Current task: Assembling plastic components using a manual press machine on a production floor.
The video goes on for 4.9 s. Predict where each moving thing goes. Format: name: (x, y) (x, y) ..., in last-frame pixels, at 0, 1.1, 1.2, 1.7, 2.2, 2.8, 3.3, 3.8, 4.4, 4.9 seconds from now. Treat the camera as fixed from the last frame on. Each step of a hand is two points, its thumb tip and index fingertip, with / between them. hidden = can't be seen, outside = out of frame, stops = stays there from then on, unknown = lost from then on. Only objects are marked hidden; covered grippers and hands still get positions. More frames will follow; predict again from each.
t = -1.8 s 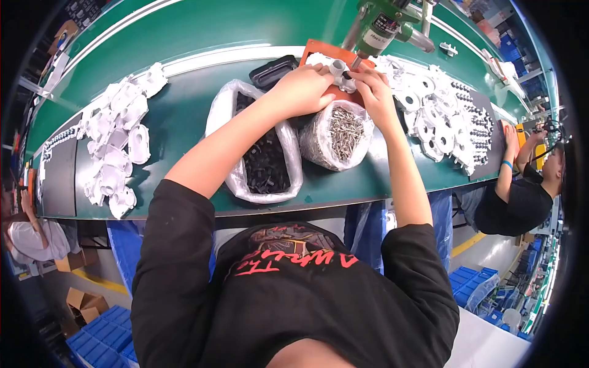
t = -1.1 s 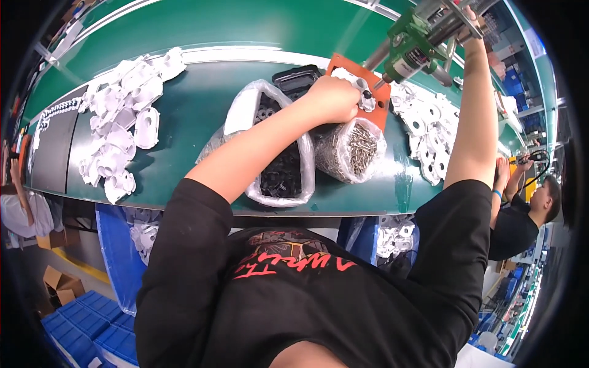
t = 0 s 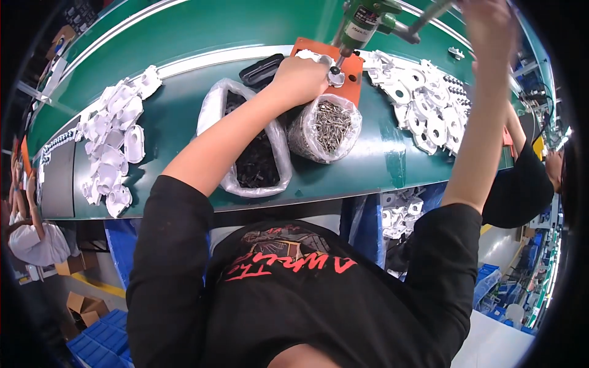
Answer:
metal press lever: (433, 14) (414, 15) stops
white plastic housing assembly: (322, 68) (271, 19) (233, 23) (213, 29) stops
white plastic housing with socket: (134, 144) (134, 144) (134, 144) (129, 138) (168, 141) (173, 141) (266, 175) (272, 169) (253, 130) (313, 69)
white plastic cover plate: hidden (434, 145) (432, 145) (452, 144) (383, 164) (369, 154) (293, 173) (294, 172) (270, 150) (315, 73)
left hand: (322, 80)/(317, 74) (292, 36)/(278, 23) (271, 37)/(256, 20) (147, 138)/(137, 113) (157, 140)/(166, 127) (171, 143)/(167, 132) (266, 182)/(268, 149) (260, 178)/(266, 143) (248, 160)/(245, 151) (295, 80)/(292, 75)

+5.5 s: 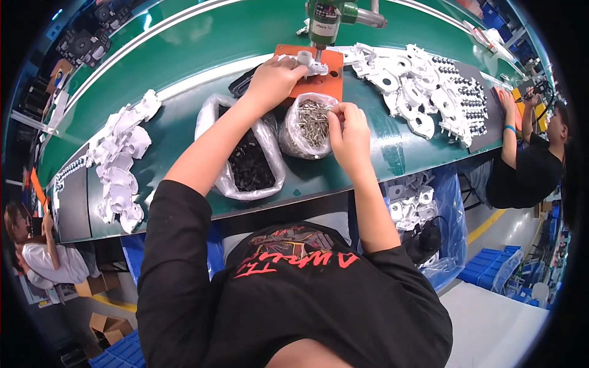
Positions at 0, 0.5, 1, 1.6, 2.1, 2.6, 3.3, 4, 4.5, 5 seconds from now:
metal press lever: (375, 6) (375, 6) (375, 6) (375, 6) (375, 6) (375, 6) (375, 6) (375, 6) outside outside
white plastic housing with socket: (304, 63) (301, 69) (300, 69) (300, 69) (300, 69) (300, 69) (306, 69) (291, 64) (284, 64) (290, 61)
white plastic cover plate: (309, 70) (306, 75) (302, 75) (302, 75) (302, 75) (302, 75) (309, 76) (296, 71) (290, 70) (296, 68)
small black plastic cap: hidden hidden hidden (236, 102) (285, 77) (319, 64) (314, 69) stops
small metal pin: (329, 110) (328, 114) (344, 107) (344, 106) (355, 109) (363, 114) (334, 70) (319, 69) hidden hidden
left hand: (298, 74)/(297, 71) (291, 76)/(295, 72) (251, 143)/(248, 133) (235, 104)/(232, 101) (295, 47)/(292, 46) (317, 57)/(317, 58) (301, 72)/(295, 62) (303, 88)/(302, 78) (302, 86)/(308, 78) (307, 87)/(309, 81)
right hand: (330, 114)/(334, 112) (330, 116)/(333, 112) (346, 110)/(346, 107) (350, 111)/(347, 105) (360, 117)/(355, 107) (368, 113)/(368, 104) (340, 69)/(340, 66) (330, 75)/(323, 67) outside outside

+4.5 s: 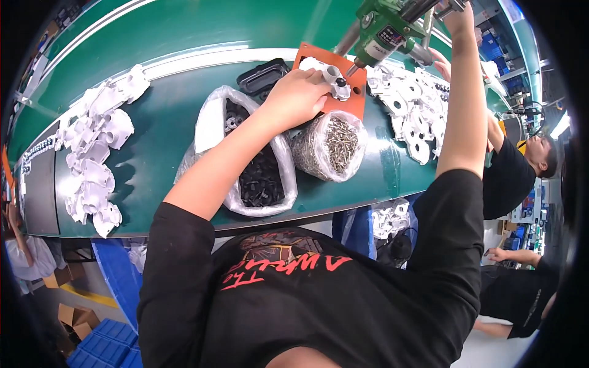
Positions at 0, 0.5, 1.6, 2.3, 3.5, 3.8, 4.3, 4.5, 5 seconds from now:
metal press lever: (431, 22) (478, 64) (432, 31) stops
white plastic housing with socket: (326, 76) (335, 78) (276, 22) (321, 14) stops
white plastic cover plate: (331, 85) (340, 88) (281, 26) (322, 14) stops
white plastic housing with socket: (118, 128) (118, 128) (118, 128) (119, 126) (285, 169) (288, 173) (316, 158) (322, 136) (340, 78)
white plastic cover plate: hidden hidden (406, 93) (415, 100) (297, 173) (298, 179) (324, 167) (329, 152) (343, 86)
left hand: (322, 96)/(328, 87) (326, 98)/(329, 91) (291, 38)/(277, 28) (120, 123)/(106, 122) (273, 167)/(276, 146) (277, 170)/(279, 142) (305, 180)/(295, 168) (307, 162)/(294, 147) (321, 84)/(322, 80)
right hand: outside (493, 60)/(474, 54) (401, 93)/(411, 82) (403, 103)/(421, 89) (296, 177)/(297, 126) (291, 177)/(298, 127) (315, 164)/(321, 138) (371, 143)/(358, 124) (339, 149)/(342, 137)

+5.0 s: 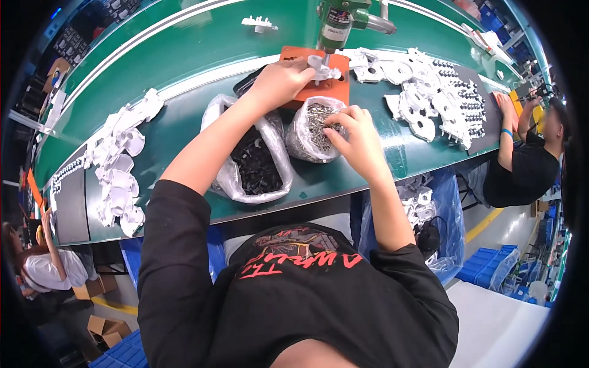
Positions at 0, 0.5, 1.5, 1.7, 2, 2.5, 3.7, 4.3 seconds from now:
white plastic housing with socket: (319, 68) (314, 69) (304, 71) (304, 71) (304, 71) (304, 71) (304, 71) (309, 69)
white plastic cover plate: (323, 75) (317, 76) (306, 78) (306, 78) (306, 78) (306, 78) (306, 78) (314, 77)
small black plastic cap: hidden hidden hidden hidden hidden (279, 61) (323, 71) (323, 71)
small metal pin: hidden (324, 125) (333, 109) (339, 108) (347, 107) (351, 115) (328, 69) (328, 67)
left hand: (305, 78)/(305, 73) (307, 81)/(303, 76) (255, 142)/(254, 137) (259, 136)/(256, 133) (264, 139)/(262, 135) (277, 59)/(273, 61) (315, 56)/(312, 51) (313, 95)/(309, 75)
right hand: (329, 132)/(331, 121) (329, 131)/(329, 122) (342, 112)/(339, 107) (350, 113)/(347, 107) (361, 111)/(355, 106) (363, 118)/(359, 112) (332, 67)/(331, 65) (330, 68)/(330, 65)

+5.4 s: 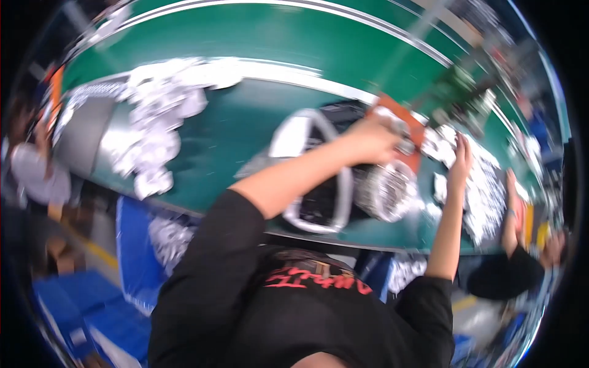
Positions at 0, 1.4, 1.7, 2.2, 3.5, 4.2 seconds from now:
metal press lever: (485, 106) (517, 132) (483, 94) (486, 103) stops
white plastic housing with socket: (396, 131) (405, 135) (403, 132) (345, 62) (424, 98) (424, 98)
white plastic cover plate: (399, 140) (404, 143) (403, 140) (346, 61) (426, 96) (426, 96)
white plastic housing with socket: hidden hidden hidden (157, 151) (161, 156) (305, 179)
white plastic cover plate: hidden hidden hidden (458, 182) (467, 202) (387, 206)
left hand: (392, 154)/(391, 142) (397, 129)/(391, 117) (392, 132)/(398, 110) (356, 76)/(344, 59) (168, 172)/(157, 165) (284, 159)/(299, 154)

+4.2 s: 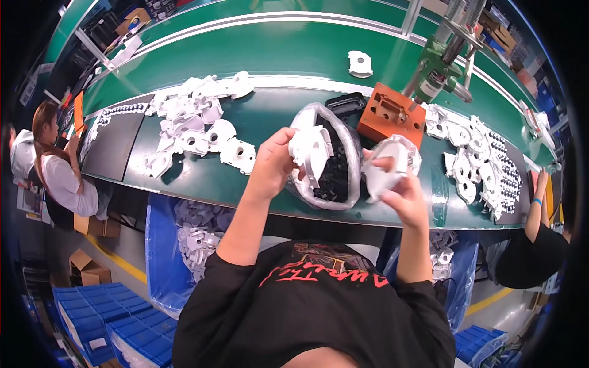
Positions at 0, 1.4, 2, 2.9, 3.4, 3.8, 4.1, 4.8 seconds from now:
white plastic housing with socket: (310, 152) (355, 129) (398, 109) (391, 111) stops
white plastic cover plate: (387, 168) (365, 145) (400, 116) (391, 117) stops
left hand: (291, 138)/(304, 134) (352, 150)/(347, 144) (391, 116)/(391, 113) (368, 116)/(372, 109) (336, 151)/(339, 144) (334, 150)/(338, 143) (335, 147)/(337, 143) (361, 109)/(359, 102)
right hand: (380, 197)/(374, 163) (357, 187)/(398, 131) (399, 158)/(402, 150) (409, 152)/(412, 151) (412, 151)/(414, 140) (411, 152)/(405, 139) (414, 150)/(409, 143) (413, 150)/(414, 140)

